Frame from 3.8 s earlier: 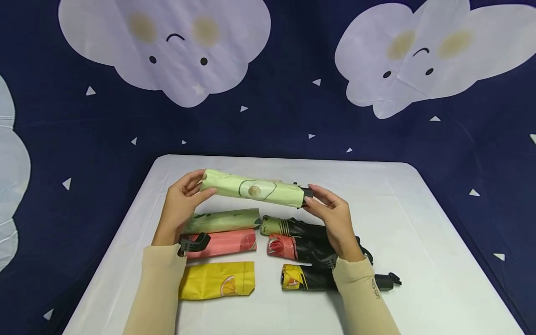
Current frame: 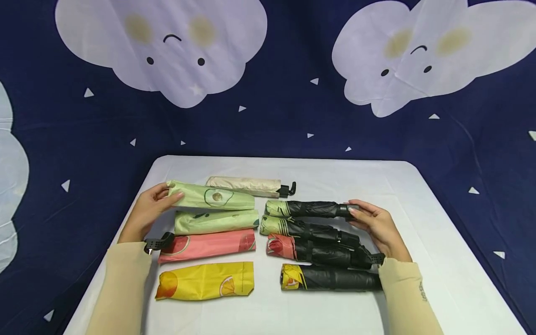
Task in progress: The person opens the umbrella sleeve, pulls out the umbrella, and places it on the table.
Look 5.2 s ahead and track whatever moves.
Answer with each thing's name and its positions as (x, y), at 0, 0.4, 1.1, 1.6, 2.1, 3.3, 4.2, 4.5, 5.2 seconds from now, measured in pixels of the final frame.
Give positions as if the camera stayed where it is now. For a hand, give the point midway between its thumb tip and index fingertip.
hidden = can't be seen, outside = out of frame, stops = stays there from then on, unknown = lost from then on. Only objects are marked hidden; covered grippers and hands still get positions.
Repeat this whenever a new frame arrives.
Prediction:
cream umbrella sleeve: (244, 185) (244, 185) (244, 185) (244, 185) (245, 185) (246, 176) (264, 163) (266, 172) (262, 181)
black folded umbrella with coral pink tip: (286, 191) (286, 191) (286, 191) (286, 191) (284, 191) (288, 180) (322, 165) (331, 173) (330, 184)
left hand: (180, 189) (180, 195) (181, 195) (201, 168) (213, 175) (214, 171) (222, 158) (222, 165) (219, 171)
right hand: (351, 206) (347, 215) (353, 208) (305, 180) (289, 187) (291, 178) (329, 161) (333, 167) (324, 184)

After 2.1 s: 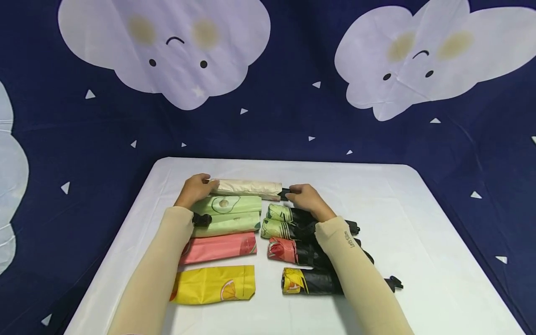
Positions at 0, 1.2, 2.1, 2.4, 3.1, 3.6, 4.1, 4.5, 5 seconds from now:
cream umbrella sleeve: (246, 188) (247, 179) (266, 166) (268, 175) (265, 184) (264, 185) (263, 182) (267, 179) (260, 177)
black folded umbrella with coral pink tip: (286, 194) (289, 183) (324, 168) (333, 176) (332, 187) (330, 187) (327, 184) (329, 181) (323, 181)
left hand: (214, 177) (216, 173) (224, 161) (224, 167) (222, 174) (220, 176) (223, 174) stops
right hand: (290, 190) (293, 180) (331, 164) (336, 171) (327, 188) (324, 187) (323, 182) (326, 179) (329, 177)

